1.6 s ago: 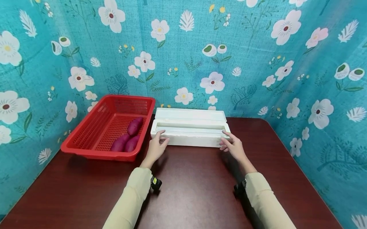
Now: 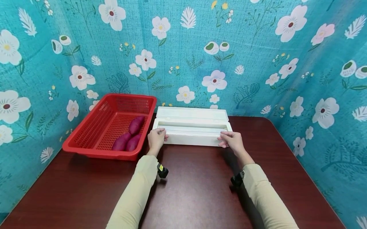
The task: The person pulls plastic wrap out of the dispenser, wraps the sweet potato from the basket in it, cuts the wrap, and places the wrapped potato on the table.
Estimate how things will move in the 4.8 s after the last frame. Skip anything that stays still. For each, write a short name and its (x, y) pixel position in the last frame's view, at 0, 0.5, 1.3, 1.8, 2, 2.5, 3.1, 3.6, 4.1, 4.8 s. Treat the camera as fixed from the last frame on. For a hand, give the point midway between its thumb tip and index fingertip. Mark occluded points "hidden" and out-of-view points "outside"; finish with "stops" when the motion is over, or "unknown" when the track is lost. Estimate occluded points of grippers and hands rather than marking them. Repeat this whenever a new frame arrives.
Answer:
clear plastic wrap sheet: (193, 134) (193, 134) (193, 132) (193, 131) (193, 130) (193, 127) (193, 124) (194, 121) (194, 119) (194, 115)
left hand: (168, 130) (168, 129) (168, 127) (167, 126) (167, 125) (165, 122) (164, 116) (164, 110) (164, 104) (164, 96)
right hand: (224, 134) (224, 134) (225, 133) (225, 129) (225, 129) (226, 128) (229, 120) (230, 114) (232, 109) (234, 102)

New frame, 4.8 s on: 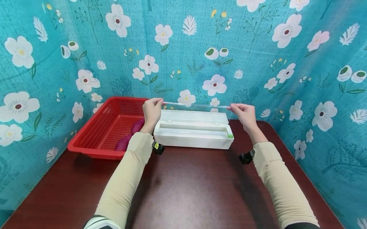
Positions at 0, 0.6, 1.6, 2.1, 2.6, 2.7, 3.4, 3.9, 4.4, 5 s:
clear plastic wrap sheet: (195, 116) (196, 112) (197, 111) (198, 117) (198, 128) (197, 132) (196, 155) (194, 168) (193, 171) (192, 170)
left hand: (166, 98) (166, 90) (166, 87) (164, 97) (161, 118) (160, 123) (159, 161) (158, 178) (159, 184) (161, 187)
right hand: (233, 104) (236, 98) (242, 95) (247, 106) (251, 125) (252, 131) (249, 163) (240, 182) (236, 190) (228, 191)

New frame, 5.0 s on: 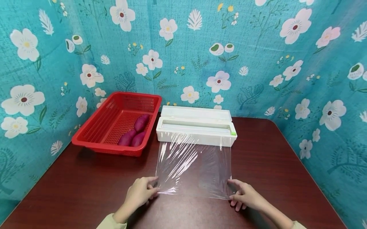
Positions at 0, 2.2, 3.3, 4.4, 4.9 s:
left hand: (163, 183) (148, 146) (143, 105) (142, 111) (141, 115)

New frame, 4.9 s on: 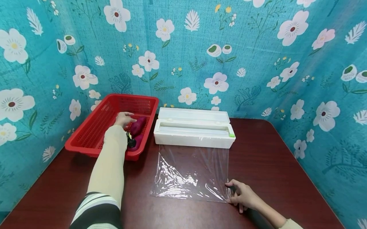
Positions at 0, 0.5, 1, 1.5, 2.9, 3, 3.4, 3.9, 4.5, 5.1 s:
purple sweet potato: (138, 125) (138, 125) (138, 125) (139, 125) (137, 114) (138, 112) (146, 106) (167, 112) (187, 139) (194, 163)
left hand: (137, 117) (139, 121) (138, 123) (141, 124) (136, 112) (137, 110) (145, 104) (166, 112) (185, 139) (193, 162)

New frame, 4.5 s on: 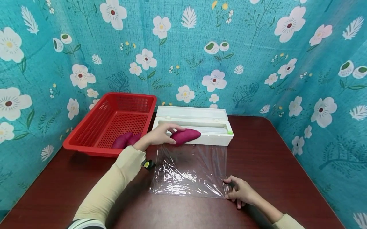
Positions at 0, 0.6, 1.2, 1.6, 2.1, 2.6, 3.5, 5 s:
purple sweet potato: (185, 136) (192, 160) (193, 171) stops
clear plastic wrap sheet: (190, 169) (191, 170) (192, 165) (192, 164) (192, 165) (192, 166) (193, 165) (193, 162)
left hand: (183, 136) (191, 160) (192, 169) (191, 169) (188, 166) (160, 181) (156, 191) (164, 180)
right hand: (227, 191) (227, 190) (227, 191) (227, 190) (226, 188) (229, 189) (231, 195) (232, 179)

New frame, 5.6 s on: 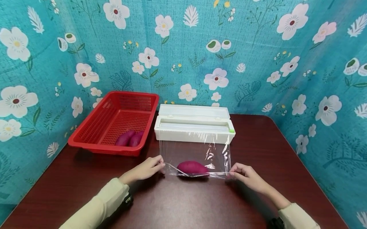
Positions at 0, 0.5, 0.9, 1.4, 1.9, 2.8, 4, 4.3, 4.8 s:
purple sweet potato: (192, 168) (192, 168) (192, 168) (192, 168) (192, 168) (191, 162) (192, 159) (193, 157) (193, 153)
clear plastic wrap sheet: (195, 157) (195, 157) (194, 156) (194, 154) (193, 152) (193, 152) (193, 149) (193, 148) (193, 145)
left hand: (167, 167) (165, 159) (166, 157) (170, 157) (172, 158) (176, 159) (186, 158) (188, 158) (187, 151)
right hand: (234, 175) (232, 170) (229, 170) (224, 169) (219, 167) (214, 163) (207, 161) (207, 159) (207, 153)

